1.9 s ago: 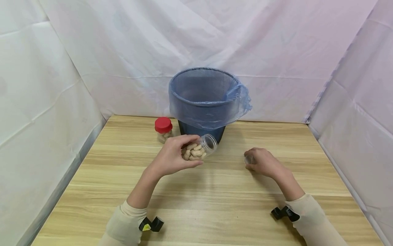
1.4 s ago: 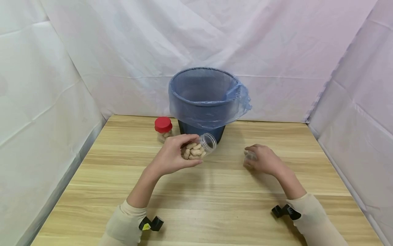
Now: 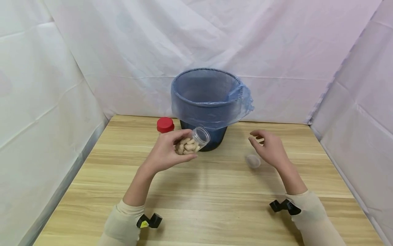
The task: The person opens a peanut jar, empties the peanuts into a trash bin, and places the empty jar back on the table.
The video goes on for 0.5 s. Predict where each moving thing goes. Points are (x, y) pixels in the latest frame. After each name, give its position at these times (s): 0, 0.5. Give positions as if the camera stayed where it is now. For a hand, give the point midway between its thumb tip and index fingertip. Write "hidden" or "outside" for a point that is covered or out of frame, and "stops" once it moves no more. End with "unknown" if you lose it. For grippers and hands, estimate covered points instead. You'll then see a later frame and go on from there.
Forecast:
right hand: (251, 136) (258, 105)

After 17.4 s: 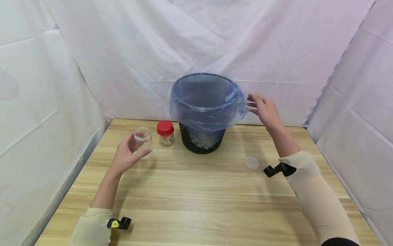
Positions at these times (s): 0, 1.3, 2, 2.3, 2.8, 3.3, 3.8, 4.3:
clear plastic jar: (144, 143) (140, 148) stops
left hand: (146, 142) (140, 150) (139, 151) (140, 150) (141, 149) (140, 147) (133, 131) (145, 125)
right hand: (252, 93) (262, 131) (265, 133) (265, 133) stops

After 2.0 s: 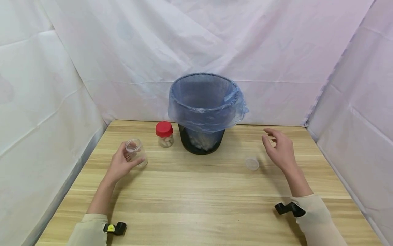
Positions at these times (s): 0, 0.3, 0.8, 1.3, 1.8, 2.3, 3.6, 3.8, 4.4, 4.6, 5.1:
left hand: (138, 152) (139, 152) (139, 151) (139, 149) (131, 132) (143, 127) (161, 128) (161, 130) (165, 134) stops

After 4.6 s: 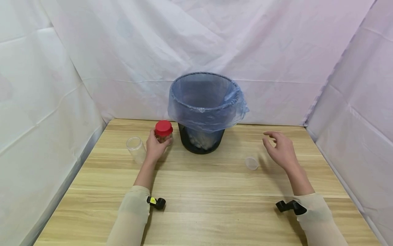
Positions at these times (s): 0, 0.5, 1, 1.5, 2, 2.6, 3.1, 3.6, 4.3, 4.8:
peanut jar with red lid: (164, 133) (164, 133) (163, 127) (153, 122) (156, 124) (181, 136) (203, 147) (210, 154) (215, 160) (217, 160)
left hand: (164, 134) (164, 134) (164, 128) (154, 123) (157, 126) (182, 139) (202, 151) (210, 158) (214, 163) (216, 163)
right hand: (265, 136) (265, 136) (266, 136) (268, 135) (270, 134) (263, 135) (254, 137) (244, 142) (221, 156) (222, 157)

